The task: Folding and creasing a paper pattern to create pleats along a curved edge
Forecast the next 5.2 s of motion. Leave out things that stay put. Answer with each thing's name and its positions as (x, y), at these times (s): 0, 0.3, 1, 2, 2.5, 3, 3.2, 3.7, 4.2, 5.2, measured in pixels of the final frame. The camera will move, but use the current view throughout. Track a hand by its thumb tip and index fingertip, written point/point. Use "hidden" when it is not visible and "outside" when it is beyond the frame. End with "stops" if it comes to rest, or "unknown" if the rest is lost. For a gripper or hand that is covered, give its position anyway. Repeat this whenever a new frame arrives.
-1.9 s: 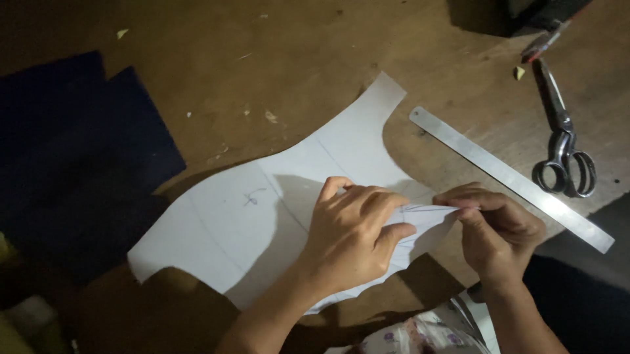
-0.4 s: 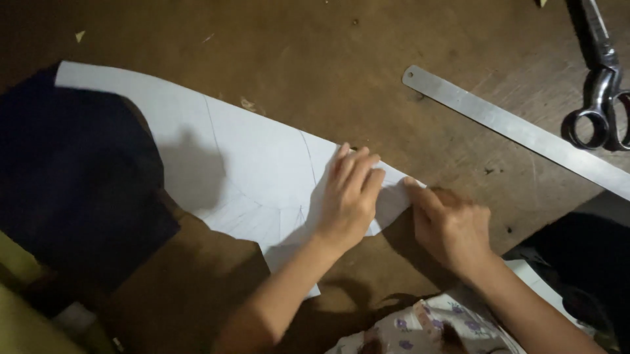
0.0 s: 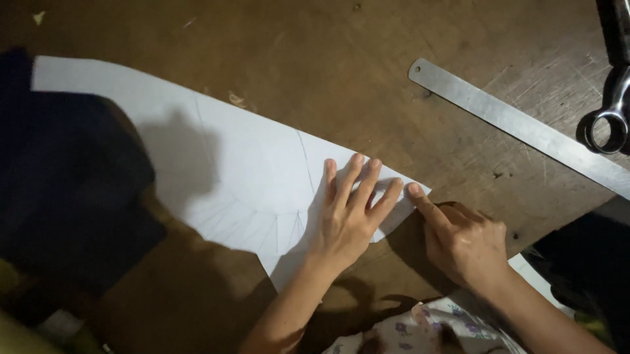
white paper pattern: (246, 169) (247, 161) (238, 169) (241, 167) (233, 210) (283, 197) (308, 193) (277, 204) (270, 222) (262, 217)
steel ruler: (522, 128) (522, 128) (593, 211) (470, 166) (582, 189) stops
left hand: (374, 187)/(396, 178) (394, 206)/(403, 181) (387, 202)/(382, 199) (393, 203)/(381, 187) (391, 184)/(380, 178) (425, 264)/(414, 248) (430, 258)/(423, 245) (427, 240)/(404, 204) (440, 239)/(404, 221) (448, 252)/(410, 225)
right hand: (434, 217)/(413, 189) (440, 217)/(417, 191) (438, 147)/(435, 117) (491, 193)/(480, 173) (475, 152)/(470, 143) (508, 230)/(455, 195) (470, 239)/(443, 194) (469, 237)/(464, 193) (469, 235)/(473, 205) (477, 237)/(473, 223)

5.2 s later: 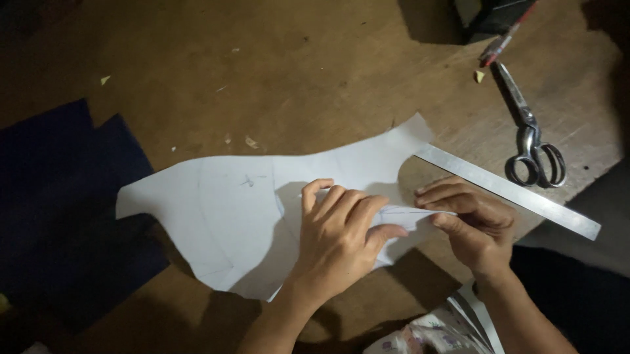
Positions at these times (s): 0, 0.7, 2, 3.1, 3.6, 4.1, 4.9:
white paper pattern: (276, 206) (266, 210) (101, 239) (265, 173) stops
steel ruler: (500, 187) (500, 187) (500, 187) (490, 179) (510, 213) (489, 237) (501, 183)
left hand: (410, 224)/(383, 207) (393, 219)/(377, 222) (372, 212)/(367, 246) (364, 209)/(360, 199) (361, 209)/(356, 205) (354, 208)/(353, 201) (376, 225)/(366, 192)
right hand: (431, 221)/(429, 214) (426, 227)/(428, 218) (383, 240)/(396, 242) (412, 172)/(418, 166) (411, 172)/(406, 155) (394, 202)/(370, 183) (422, 134)/(407, 117)

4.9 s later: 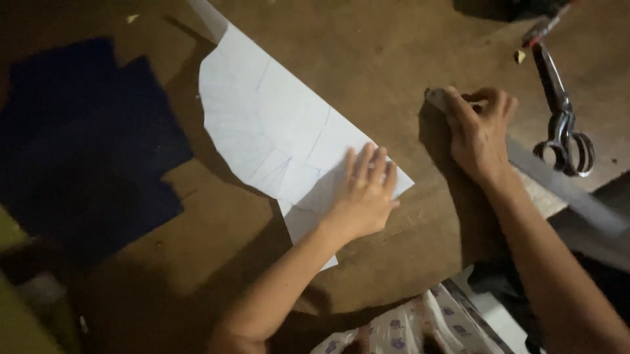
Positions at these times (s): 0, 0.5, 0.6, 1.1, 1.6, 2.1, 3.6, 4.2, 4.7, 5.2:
white paper pattern: (295, 138) (316, 71) (384, 188) (333, 172) (331, 157) (331, 153) (316, 150) (317, 150) (320, 146) (324, 147)
steel ruler: (532, 167) (511, 152) stops
left hand: (396, 199)/(390, 166) (483, 16)/(458, 67) (458, 3)/(440, 39) (432, 205)/(416, 154) (425, 207)/(417, 142) (410, 185)/(398, 143) (395, 179)/(399, 138) (399, 184)/(401, 140) stops
right hand: (455, 113)/(444, 93) (418, 204)/(427, 163) (457, 206)/(446, 189) (499, 164)/(487, 143) (572, 194)/(539, 165) (438, 198)/(446, 175) (397, 226)/(387, 197) (399, 230)/(401, 201) (406, 226)/(412, 205) (400, 246)/(412, 212)

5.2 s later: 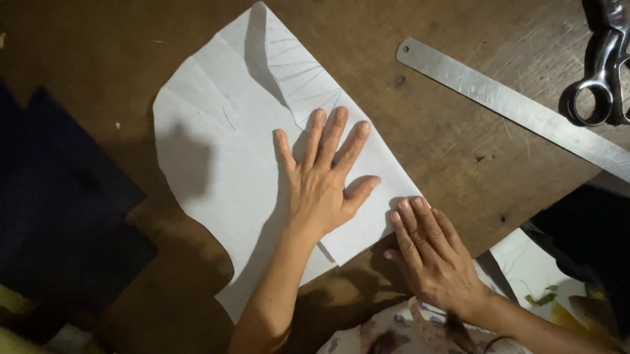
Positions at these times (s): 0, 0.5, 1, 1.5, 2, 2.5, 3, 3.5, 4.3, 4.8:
white paper pattern: (271, 157) (263, 168) (269, 158) (270, 163) (271, 157) (269, 154) (271, 156) (277, 163) (280, 151) (277, 157)
steel ruler: (517, 108) (517, 108) (517, 108) (517, 108) (590, 177) (568, 251) (471, 209) (542, 242) (520, 200) (458, 201)
left hand: (379, 177)/(366, 124) (387, 183)/(365, 121) (389, 189)/(362, 120) (393, 200)/(365, 125) (395, 197)/(375, 131) (395, 194)/(379, 127) (395, 195)/(374, 126) (396, 196)/(368, 124) (398, 196)/(352, 118) (401, 198)/(350, 118)
right hand: (386, 252)/(393, 215) (384, 251)/(370, 225) (381, 260)/(372, 226) (447, 183)/(442, 171) (446, 96)/(452, 86) (425, 179)/(405, 144) (495, 232)/(480, 198) (415, 147)/(408, 109) (382, 121)/(374, 88) (467, 237)/(460, 202)

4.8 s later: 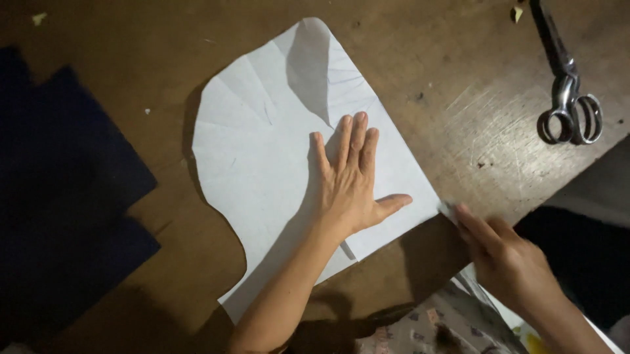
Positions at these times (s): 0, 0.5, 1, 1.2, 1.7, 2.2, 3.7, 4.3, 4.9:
white paper pattern: (300, 157) (336, 123) (350, 126) (354, 186) (344, 191) (337, 197) (315, 188) stops
steel ruler: (451, 211) (589, 86) (503, 58) (491, 32) (535, 106) stops
left hand: (411, 200)/(372, 125) (370, 192)/(394, 186) (403, 221)/(370, 193) (336, 222)/(316, 212) (313, 168)/(296, 144) (336, 182)/(335, 139) (351, 162)/(362, 122) (344, 164)/(352, 136) (359, 167)/(367, 122)
right hand: (464, 240)/(457, 207) (574, 124)/(602, 97) (511, 85)/(512, 48) (501, 65)/(495, 21) (469, 191)/(458, 194) (405, 176)/(410, 123) (352, 215)/(351, 171) (373, 203)/(372, 155) (372, 261)/(357, 201)

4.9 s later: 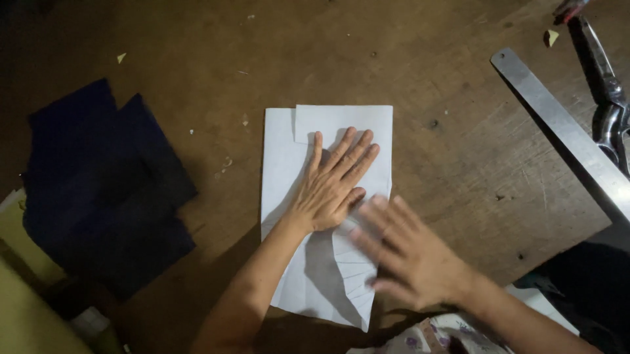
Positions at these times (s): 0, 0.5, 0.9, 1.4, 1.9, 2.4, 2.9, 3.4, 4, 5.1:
left hand: (368, 190)/(378, 148) (371, 197)/(384, 154) (380, 203)/(388, 159) (382, 204)/(393, 159) (382, 204)/(393, 160) (382, 206)/(387, 162) (382, 201)/(389, 160) (384, 204)/(386, 165) (377, 197)/(383, 160) (380, 206)/(395, 172)
right hand: (366, 284)/(354, 227) (364, 291)/(354, 240) (359, 292)/(353, 238) (359, 293)/(356, 236) (368, 278)/(377, 222) (400, 161)/(387, 128) (402, 162)/(391, 128) (402, 161)/(398, 145) (389, 170)/(390, 125) (399, 166)/(402, 138)

